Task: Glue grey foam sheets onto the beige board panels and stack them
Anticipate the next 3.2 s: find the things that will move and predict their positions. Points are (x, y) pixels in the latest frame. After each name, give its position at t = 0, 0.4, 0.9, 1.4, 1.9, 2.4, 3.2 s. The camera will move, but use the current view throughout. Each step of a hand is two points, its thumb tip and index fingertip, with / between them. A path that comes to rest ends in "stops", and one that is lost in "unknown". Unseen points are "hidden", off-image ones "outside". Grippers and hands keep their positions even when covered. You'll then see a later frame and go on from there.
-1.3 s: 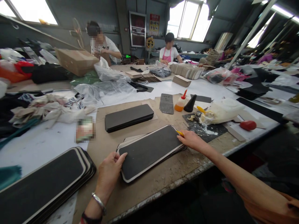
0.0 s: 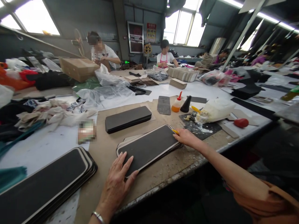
left hand: (134, 172)/(132, 157) (133, 172)/(131, 157) (133, 172)/(129, 156) (117, 159)/(119, 161) (119, 157)/(119, 157) (119, 161)/(120, 156) (120, 158)/(122, 156)

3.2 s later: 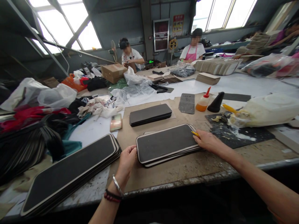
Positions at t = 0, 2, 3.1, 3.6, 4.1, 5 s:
grey foam sheet: (167, 142) hidden (158, 151) (156, 151) (159, 149) (156, 151)
beige board panel: (167, 144) hidden (155, 151) stops
yellow-handled glue brush: (197, 135) (261, 11) (197, 137) (195, 137) (193, 138) (192, 139)
right hand: (194, 137)/(196, 138) (245, 37)/(255, 35) (187, 140)/(195, 145) (188, 141)/(195, 146) (188, 140)/(193, 147) (186, 144)/(192, 147)

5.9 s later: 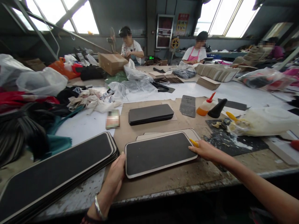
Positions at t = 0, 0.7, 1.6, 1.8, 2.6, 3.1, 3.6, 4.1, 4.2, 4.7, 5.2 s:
grey foam sheet: (160, 154) (162, 154) (159, 158) (159, 158) (157, 155) (158, 159) (160, 158) (158, 161) (157, 160) (158, 160) (160, 158)
beige board panel: (160, 155) (162, 155) (159, 159) (159, 160) (157, 157) (158, 160) (160, 159) (158, 162) (157, 161) (158, 161) (160, 159)
yellow-handled glue brush: (196, 144) (196, 144) (201, 144) (200, 145) (204, 142) (202, 147) (203, 151) (202, 150) (201, 148) (201, 148) (198, 144)
left hand: (128, 152)/(133, 153) (134, 157)/(132, 160) (133, 161)/(134, 158) (133, 161)/(133, 158) (128, 160)/(128, 155) (129, 163)/(132, 159) (132, 165)/(133, 160) (131, 166)/(133, 159) (131, 166)/(133, 158) (131, 166)/(133, 158) (132, 162)/(133, 159)
right hand: (189, 147)/(194, 154) (188, 148)/(195, 154) (191, 148)/(199, 151) (192, 149)/(197, 152) (195, 148)/(196, 150) (192, 152)/(200, 153) (189, 152)/(200, 156) (192, 154)/(199, 155) (192, 154)/(199, 155) (192, 154)/(198, 156) (187, 148)/(197, 152)

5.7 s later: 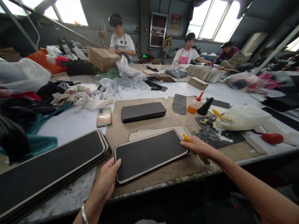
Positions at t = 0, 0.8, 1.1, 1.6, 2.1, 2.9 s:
grey foam sheet: (150, 154) (140, 149) (119, 145) (45, 159) (38, 162) (36, 168)
beige board panel: (150, 156) (140, 150) (120, 147) (45, 161) (38, 164) (36, 169)
yellow-handled glue brush: (188, 140) (187, 132) (165, 127) (111, 130) (102, 131) (101, 133)
left hand: (125, 159)/(125, 156) (107, 159)/(109, 152) (63, 169)/(72, 162) outside outside outside
right hand: (180, 143)/(186, 147) (176, 134)/(183, 138) (151, 131)/(160, 133) (95, 135)/(108, 136) (91, 137)/(101, 139) (94, 138)/(100, 141)

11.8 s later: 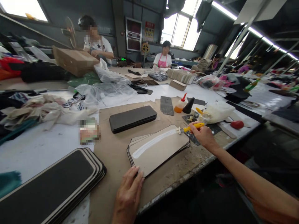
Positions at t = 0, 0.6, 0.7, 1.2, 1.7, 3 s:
yellow-handled glue brush: (195, 126) (163, 162) (174, 154) (206, 137) (188, 126) (167, 147)
right hand: (190, 125)/(190, 127) (160, 161)/(158, 162) (172, 153)/(170, 153) (201, 135)/(200, 136) (184, 126)/(183, 126) (163, 148)/(160, 148)

